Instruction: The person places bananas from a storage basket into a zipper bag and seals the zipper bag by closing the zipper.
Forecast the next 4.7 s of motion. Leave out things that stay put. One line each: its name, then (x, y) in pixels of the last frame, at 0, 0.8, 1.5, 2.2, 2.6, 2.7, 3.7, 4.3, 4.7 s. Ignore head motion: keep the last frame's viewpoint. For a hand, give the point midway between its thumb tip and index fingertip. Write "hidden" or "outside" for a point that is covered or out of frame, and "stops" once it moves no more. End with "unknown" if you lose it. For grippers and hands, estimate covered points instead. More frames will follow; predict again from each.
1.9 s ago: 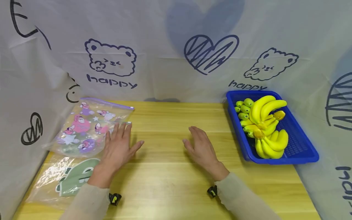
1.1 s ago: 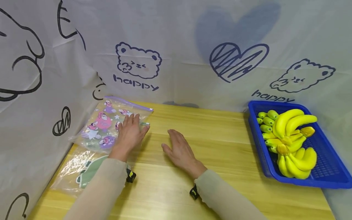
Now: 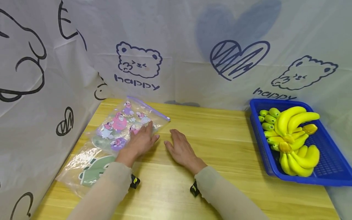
clear zipper bag with pink cartoons and purple zipper: (129, 124) (149, 133) (173, 137) (189, 146) (192, 149) (191, 148) (184, 146) stops
clear zipper bag with green dinosaur print: (95, 161) (106, 157) (114, 157) stops
left hand: (155, 127) (158, 137) (165, 145) (176, 157) (181, 161) (180, 161) (175, 155) (205, 147) (210, 146)
right hand: (168, 134) (171, 139) (194, 144) (211, 161) (203, 149) (203, 149) (205, 145) (217, 148) (217, 152)

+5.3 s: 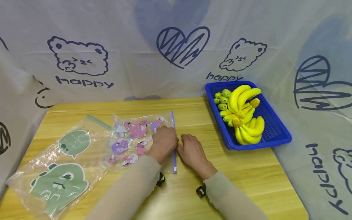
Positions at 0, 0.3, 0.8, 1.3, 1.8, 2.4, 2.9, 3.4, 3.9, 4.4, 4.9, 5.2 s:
clear zipper bag with pink cartoons and purple zipper: (141, 142) (142, 138) (151, 126) (156, 118) (155, 125) (152, 134) (157, 137) (161, 132) (154, 128) (153, 136) (157, 132) (157, 132)
left hand: (172, 135) (170, 130) (149, 120) (134, 121) (145, 117) (132, 132) (127, 121) (137, 125) (137, 116) (131, 111) (131, 121) (133, 127)
right hand: (178, 138) (174, 136) (171, 123) (186, 113) (161, 123) (172, 125) (179, 118) (172, 104) (171, 122) (170, 138) (174, 122) (172, 121)

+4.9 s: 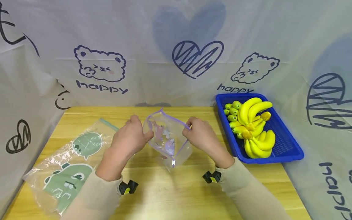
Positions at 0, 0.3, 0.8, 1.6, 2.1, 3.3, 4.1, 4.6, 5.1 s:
yellow banana bunch: (260, 144) (260, 144) (260, 144) (260, 144) (260, 144) (260, 144) (258, 143) (258, 142) (262, 135)
left hand: (144, 126) (145, 132) (152, 124) (152, 130) (149, 126) (154, 126) (154, 128) stops
right hand: (185, 130) (183, 128) (185, 125) (185, 128) (186, 127) (203, 127) (247, 142) (248, 138) (260, 122)

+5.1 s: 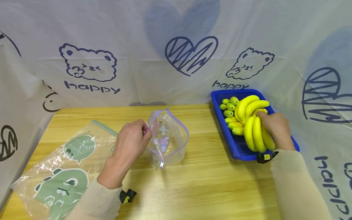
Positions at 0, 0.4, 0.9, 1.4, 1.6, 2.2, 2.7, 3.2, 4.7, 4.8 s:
clear zipper bag with pink cartoons and purple zipper: (168, 138) (167, 138) (167, 138) (167, 138) (167, 138) (168, 139) (166, 138) (166, 139) (168, 146) (169, 146)
yellow banana bunch: (259, 132) (257, 134) (255, 135) (255, 135) (257, 130) (253, 121) (251, 120) (245, 114) (185, 148) (186, 146)
left hand: (147, 130) (147, 131) (147, 131) (147, 131) (146, 132) (147, 133) (146, 132) (146, 130) (164, 129) (164, 130)
right hand: (256, 118) (254, 121) (251, 129) (256, 141) (256, 133) (250, 122) (247, 127) (243, 122) (182, 146) (181, 142)

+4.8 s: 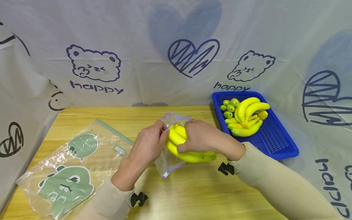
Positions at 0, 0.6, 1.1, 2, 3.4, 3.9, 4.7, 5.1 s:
clear zipper bag with pink cartoons and purple zipper: (171, 145) (173, 141) (171, 132) (173, 130) (176, 136) (180, 134) (171, 136) (168, 131)
yellow banana bunch: (187, 145) (186, 140) (182, 133) (177, 131) (174, 133) (176, 137) (168, 140) (166, 136)
left hand: (166, 130) (163, 139) (169, 148) (167, 150) (154, 136) (161, 134) (153, 130) (146, 120)
right hand: (182, 141) (179, 131) (179, 120) (172, 118) (169, 129) (168, 131) (189, 130) (189, 118)

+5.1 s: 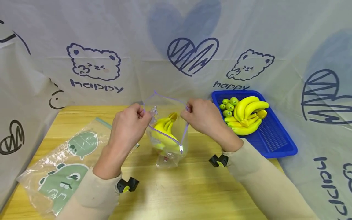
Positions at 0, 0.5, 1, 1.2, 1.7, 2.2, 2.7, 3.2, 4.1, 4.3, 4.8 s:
clear zipper bag with pink cartoons and purple zipper: (167, 130) (166, 135) (163, 134) (168, 135) stops
yellow banana bunch: (165, 134) (164, 141) (162, 139) (167, 141) (167, 141) (170, 142) (166, 138) (166, 140) stops
left hand: (146, 118) (147, 120) (145, 107) (147, 114) (143, 132) (146, 126) (146, 124) (149, 125) (149, 128) stops
right hand: (188, 116) (186, 125) (186, 127) (189, 121) (189, 122) (190, 120) (191, 119) (191, 121) (234, 110) (241, 111) (242, 110)

